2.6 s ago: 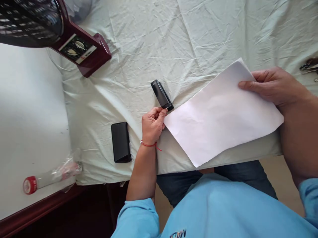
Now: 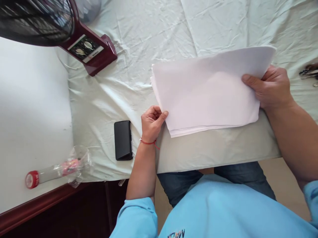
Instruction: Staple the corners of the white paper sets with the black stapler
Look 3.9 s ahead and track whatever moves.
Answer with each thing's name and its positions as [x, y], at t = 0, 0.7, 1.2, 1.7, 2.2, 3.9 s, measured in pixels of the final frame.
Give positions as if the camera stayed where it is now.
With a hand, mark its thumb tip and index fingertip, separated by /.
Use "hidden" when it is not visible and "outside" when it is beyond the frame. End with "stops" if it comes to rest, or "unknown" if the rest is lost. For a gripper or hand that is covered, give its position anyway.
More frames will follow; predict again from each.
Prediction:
stack of white paper sheets: [209, 93] [207, 95] [208, 99] [206, 101] [208, 99] [216, 86]
left hand: [168, 110]/[162, 115] [160, 106]/[156, 117] [158, 104]/[157, 109] [155, 105]/[146, 104] [162, 108]/[159, 108] unknown
right hand: [245, 78]/[242, 74] [247, 73]/[240, 72] [247, 76]/[239, 79] [244, 78]/[238, 84] [246, 78]/[240, 83] [276, 77]/[262, 71]

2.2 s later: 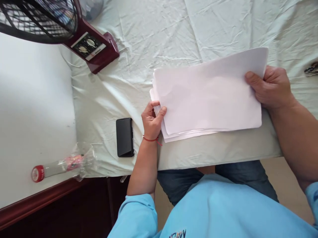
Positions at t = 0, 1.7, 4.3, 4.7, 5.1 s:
stack of white paper sheets: [210, 97] [218, 83] [213, 112] [214, 114] [217, 116]
right hand: [249, 75]/[242, 81] [280, 74]/[265, 68] [239, 93]/[240, 101] [236, 85]/[239, 93] [237, 87]/[238, 92]

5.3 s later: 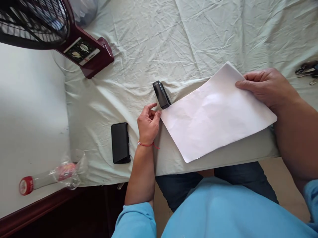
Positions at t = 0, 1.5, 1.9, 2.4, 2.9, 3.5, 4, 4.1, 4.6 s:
stack of white paper sheets: [218, 115] [232, 111] [215, 89] [212, 94] [206, 100] [202, 92] [203, 94] [203, 96] [201, 96]
left hand: [160, 111]/[157, 104] [150, 105]/[148, 100] [140, 105]/[157, 109] [154, 109]/[156, 119] [157, 108]/[154, 116] [156, 109]/[154, 117] [152, 105]/[150, 117] [151, 105]/[150, 116] [154, 106]/[152, 106]
right hand: [236, 84]/[235, 87] [258, 81]/[250, 76] [252, 71]/[245, 64] [249, 76]/[239, 69] [242, 88]/[235, 85] [238, 81]/[234, 77] [239, 82]/[233, 80] [239, 85]/[233, 82] [237, 89]/[233, 88]

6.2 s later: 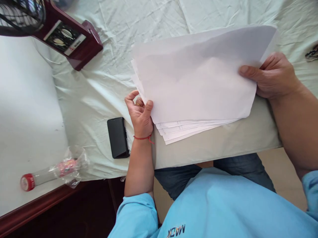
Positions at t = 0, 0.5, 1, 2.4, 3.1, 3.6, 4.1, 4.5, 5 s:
stack of white paper sheets: [199, 83] [195, 67] [195, 71] [210, 75] [211, 107] [215, 106] [215, 111] [220, 103] [223, 100]
left hand: [151, 101]/[140, 94] [151, 106]/[150, 105] [161, 113]/[155, 105] unknown
right hand: [243, 71]/[236, 69] [256, 61]/[248, 50] [244, 90]/[234, 66] [240, 89]/[234, 72] [233, 98]/[236, 98] [233, 86]/[231, 87] [234, 77]/[230, 77] [239, 71]/[241, 66] [243, 69]/[241, 67]

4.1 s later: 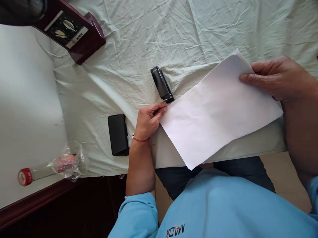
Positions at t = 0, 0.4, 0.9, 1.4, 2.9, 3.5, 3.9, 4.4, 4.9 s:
stack of white paper sheets: [219, 111] [225, 103] [228, 100] [228, 138] [239, 156] [215, 132] [218, 133] [217, 132] [217, 127]
black stapler: [162, 85] [162, 85] [161, 82] [173, 115] [174, 121] [174, 121] hidden hidden hidden
left hand: [166, 109]/[169, 107] [162, 103]/[157, 93] [165, 86]/[154, 77] [187, 121]/[177, 107] [165, 134]/[162, 123] [171, 143]/[166, 146] [171, 145]/[165, 145] [170, 144]/[163, 149] [166, 143]/[164, 149]
right hand: [241, 77]/[236, 77] [247, 70]/[249, 66] [251, 69]/[248, 66] [268, 113]/[259, 109] [282, 142]/[267, 130] [267, 119]/[258, 117] [268, 119]/[259, 108] [268, 119]/[258, 108] [271, 118]/[261, 107]

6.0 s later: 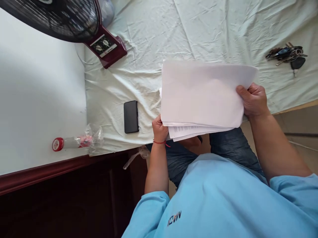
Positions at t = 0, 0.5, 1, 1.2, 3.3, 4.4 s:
left hand: [170, 116]/[170, 120] [171, 115]/[170, 113] [159, 110]/[168, 110] [165, 108]/[170, 113] [164, 112]/[164, 112] [168, 112]/[168, 111]
right hand: [239, 88]/[234, 83] [236, 91]/[232, 85] [234, 93]/[231, 87] [234, 93]/[232, 89] [231, 86]/[231, 79] [229, 87]/[226, 83]

